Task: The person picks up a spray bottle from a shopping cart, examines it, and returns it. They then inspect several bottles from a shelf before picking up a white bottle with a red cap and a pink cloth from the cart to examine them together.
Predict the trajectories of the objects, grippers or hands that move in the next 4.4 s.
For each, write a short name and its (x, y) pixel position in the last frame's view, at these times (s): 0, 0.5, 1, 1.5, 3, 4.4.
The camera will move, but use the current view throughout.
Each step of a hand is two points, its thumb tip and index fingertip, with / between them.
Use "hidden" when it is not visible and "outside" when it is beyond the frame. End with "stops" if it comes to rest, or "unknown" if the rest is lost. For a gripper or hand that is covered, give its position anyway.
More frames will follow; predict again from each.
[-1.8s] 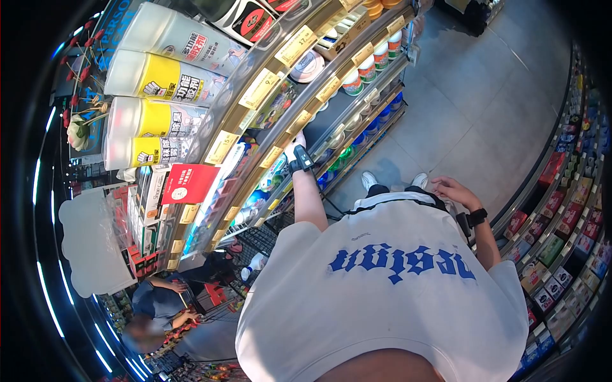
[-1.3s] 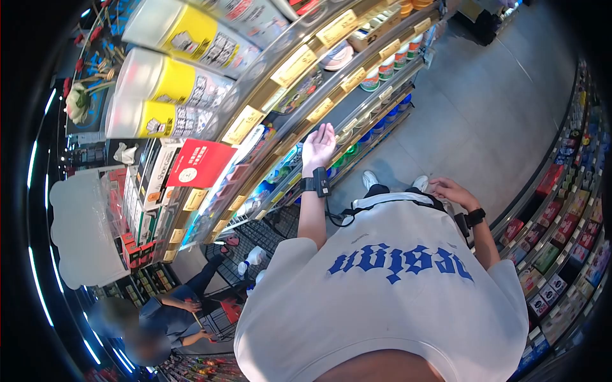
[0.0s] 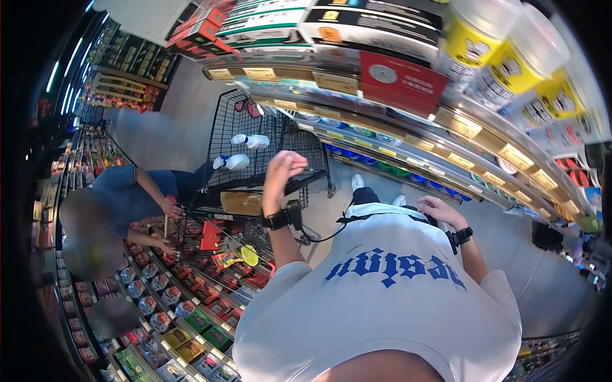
white spray bottle with blue trigger: (254, 141) (254, 141) (251, 140) (245, 141) (299, 149) (406, 211)
left hand: (290, 154)/(299, 158) (232, 139)/(234, 139) (238, 138)/(240, 139) (238, 130)/(237, 133) (267, 151)/(278, 133) (394, 230)/(415, 206)
right hand: (421, 207)/(418, 203) (371, 179)/(372, 177) (353, 174)/(356, 172) (345, 165)/(348, 164) (294, 164)/(299, 147) (372, 228)/(397, 191)

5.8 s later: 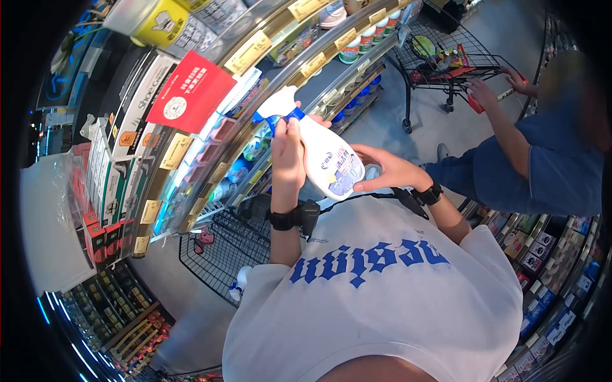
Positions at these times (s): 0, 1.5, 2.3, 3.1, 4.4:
white spray bottle with blue trigger: (323, 153) (345, 131) (346, 133) (354, 129) (348, 119)
left hand: (292, 119)/(300, 106) (318, 94)/(334, 96) (334, 101)/(343, 94) (354, 116)/(346, 106) (359, 133)/(354, 125)
right hand: (358, 192)/(341, 151) (379, 151)/(373, 159) (369, 162)/(360, 138) (388, 166)/(382, 157) (395, 152)/(395, 132)

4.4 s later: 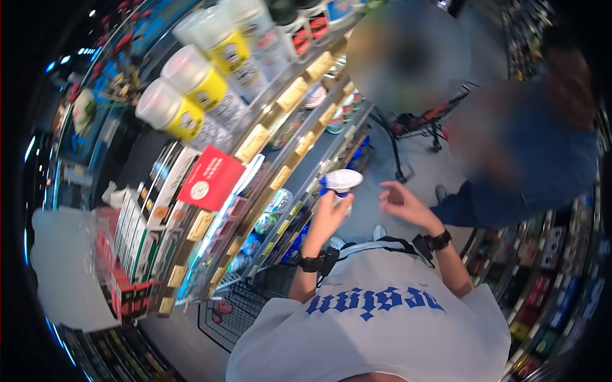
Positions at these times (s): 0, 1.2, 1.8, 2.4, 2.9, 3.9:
white spray bottle with blue trigger: (340, 187) (319, 191) (301, 180) (294, 178) stops
left hand: (352, 197)/(347, 191) (326, 192)/(321, 180) (311, 176)/(305, 173) (293, 164)/(289, 170) (294, 171)/(285, 175) (278, 173)/(286, 165)
right hand: (385, 206)/(382, 189) (446, 177)/(424, 170) (442, 187)/(420, 187) (440, 186)/(420, 183) (437, 183)/(418, 181) (438, 216)/(429, 219)

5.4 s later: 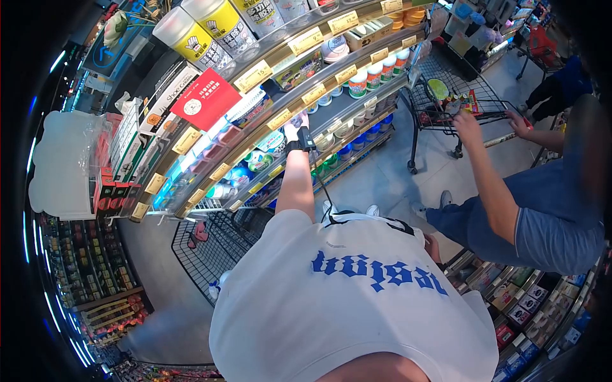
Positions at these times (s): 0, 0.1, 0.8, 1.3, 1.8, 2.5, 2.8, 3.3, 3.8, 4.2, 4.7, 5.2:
white spray bottle with blue trigger: (223, 281) (223, 281) (223, 281) (223, 281) (223, 281) (223, 281) (223, 281) (223, 281) (231, 279) (219, 272) (220, 268) (240, 264)
left hand: (285, 115)/(299, 111) (284, 115)/(298, 111) (310, 139)/(314, 142) (245, 236)/(238, 240) (274, 256)/(263, 259) (221, 271)/(223, 274) (192, 298)/(196, 300) (212, 280)/(213, 281) (215, 280)/(218, 281) (210, 278)/(201, 279) (209, 269)/(193, 260) (232, 286)/(224, 259)
right hand: (430, 235)/(421, 232) (430, 235)/(422, 232) (432, 243)/(426, 240) (429, 222)/(421, 223) (423, 212)/(416, 214) (404, 222)/(397, 225) (382, 216)/(378, 219) (384, 235)/(378, 237) (381, 248)/(376, 249) (374, 233)/(369, 234) (292, 206)/(271, 214) (259, 281)/(242, 252)

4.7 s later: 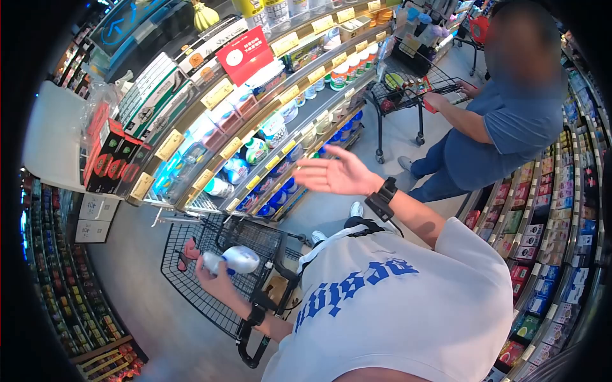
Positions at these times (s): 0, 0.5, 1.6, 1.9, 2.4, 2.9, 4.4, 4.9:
white spray bottle with blue trigger: (236, 260) (273, 230) (312, 195) (313, 174) (352, 142) (370, 134) (303, 108) (305, 110)
left hand: (223, 262)/(202, 256) (274, 248)/(261, 217) (320, 207)/(305, 185) (320, 178)/(303, 164) (364, 153)/(347, 132) (372, 156)/(350, 142) (260, 212)/(258, 221) (267, 203)/(264, 211)
right hand: (326, 151)/(301, 168) (295, 249)/(269, 221) (345, 151)/(321, 161) (408, 120)/(385, 108) (383, 122)/(375, 110) (368, 133)/(365, 127) (300, 112)/(299, 106) (304, 113)/(300, 107)

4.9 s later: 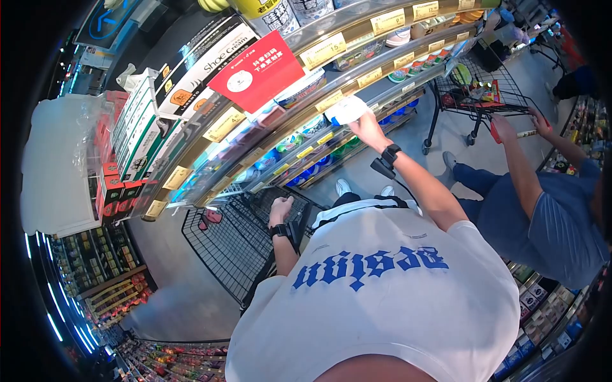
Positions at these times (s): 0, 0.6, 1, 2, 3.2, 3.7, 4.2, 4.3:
white spray bottle with blue trigger: (349, 113) (349, 109) (351, 110) (336, 106) stops
white bottle with red cap: hidden hidden hidden hidden (377, 76) (385, 90) (405, 124) (403, 131)
left hand: (292, 196)/(288, 201) (285, 198)/(282, 205) (273, 213)/(266, 221) (291, 248)/(279, 249) (293, 262)/(284, 258) (292, 258)/(285, 257) (257, 254)/(252, 254) (246, 252)/(242, 252)
right hand: (348, 117)/(344, 108) (333, 105)/(343, 104) (335, 107)/(343, 101) (381, 118)/(378, 113) (362, 71)/(364, 65) (384, 96)/(385, 85) (419, 136)/(418, 123) (418, 142)/(415, 130)

